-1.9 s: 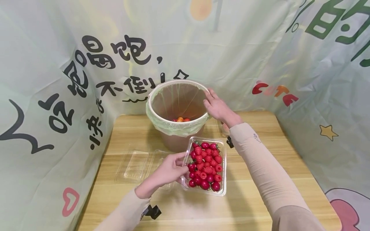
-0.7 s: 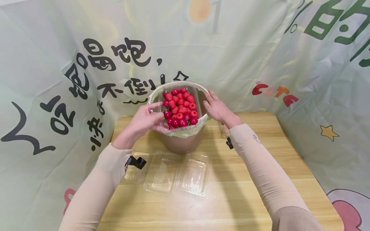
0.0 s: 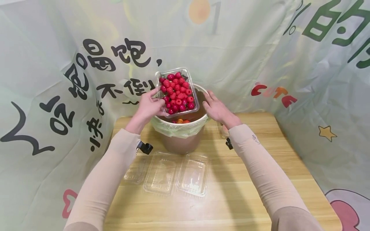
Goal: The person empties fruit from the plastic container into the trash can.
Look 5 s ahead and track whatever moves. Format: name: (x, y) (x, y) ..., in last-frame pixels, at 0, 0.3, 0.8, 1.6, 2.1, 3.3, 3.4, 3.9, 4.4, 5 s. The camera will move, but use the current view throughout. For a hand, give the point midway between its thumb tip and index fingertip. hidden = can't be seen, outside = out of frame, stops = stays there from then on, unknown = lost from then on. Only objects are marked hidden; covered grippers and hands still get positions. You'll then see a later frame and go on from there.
left hand: (166, 94) (166, 93) (163, 92) (163, 92) (163, 91) (161, 87) stops

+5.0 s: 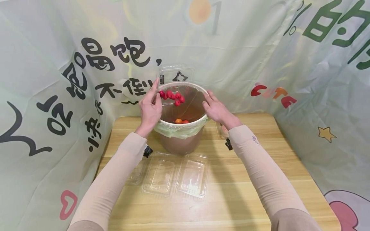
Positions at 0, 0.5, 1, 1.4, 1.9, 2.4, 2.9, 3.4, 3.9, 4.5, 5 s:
clear plastic container: (175, 87) (175, 86) (174, 85) (174, 84) (173, 85) (176, 97) (179, 114) (185, 134) (191, 152) (201, 166) (215, 172)
left hand: (160, 86) (159, 85) (159, 85) (161, 85) (158, 86) (163, 98) (166, 114) (170, 133) (177, 149) (192, 165) (205, 173)

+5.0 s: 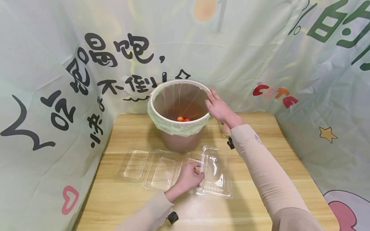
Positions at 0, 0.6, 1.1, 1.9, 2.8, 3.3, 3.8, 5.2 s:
clear plastic container: (216, 171) (226, 178) (230, 182) (232, 185) stops
left hand: (206, 172) (217, 175) (221, 176) (221, 182) (188, 135) (155, 90) (161, 91) (163, 95)

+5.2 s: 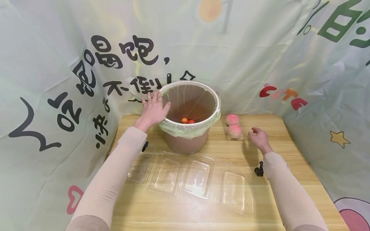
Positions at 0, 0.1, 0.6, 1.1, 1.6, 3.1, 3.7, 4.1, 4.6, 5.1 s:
clear plastic container: (234, 128) (234, 128) (234, 128) (234, 128) (234, 129) (240, 97) (231, 88) (222, 86) (210, 85) (205, 87)
pink and cream peach: (232, 120) (232, 120) (232, 120) (232, 120) (232, 121) (237, 89) (226, 79) (216, 77) (202, 79) (196, 85)
pink peach: (235, 131) (235, 131) (235, 131) (235, 131) (235, 131) (242, 101) (233, 92) (223, 91) (212, 92) (209, 95)
right hand: (255, 131) (255, 131) (256, 133) (253, 134) (253, 133) (261, 102) (254, 89) (246, 86) (233, 83) (225, 81)

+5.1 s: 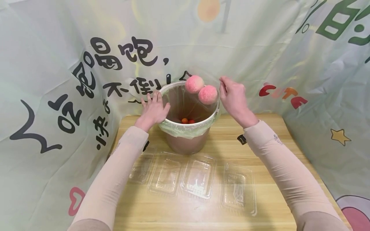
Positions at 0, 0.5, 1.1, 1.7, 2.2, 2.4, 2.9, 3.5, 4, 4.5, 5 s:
clear plastic container: (204, 87) (203, 86) (203, 83) (203, 82) (206, 80) (207, 80) (219, 79) (238, 85) (245, 102) (235, 122) (233, 129)
pink and cream peach: (195, 85) (192, 87) (173, 120) stops
right hand: (224, 81) (221, 79) (224, 78) (223, 78) (225, 77) (226, 77) (243, 77) (261, 89) (264, 107) (257, 121) (254, 128)

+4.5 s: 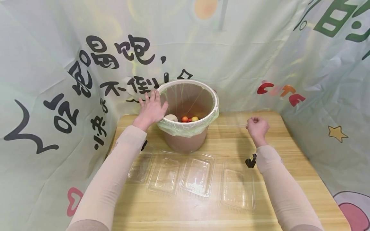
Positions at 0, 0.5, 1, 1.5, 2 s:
clear plastic container: (234, 121) (231, 127) (231, 129) stops
right hand: (255, 119) (252, 126) (251, 130) (251, 132) (250, 118)

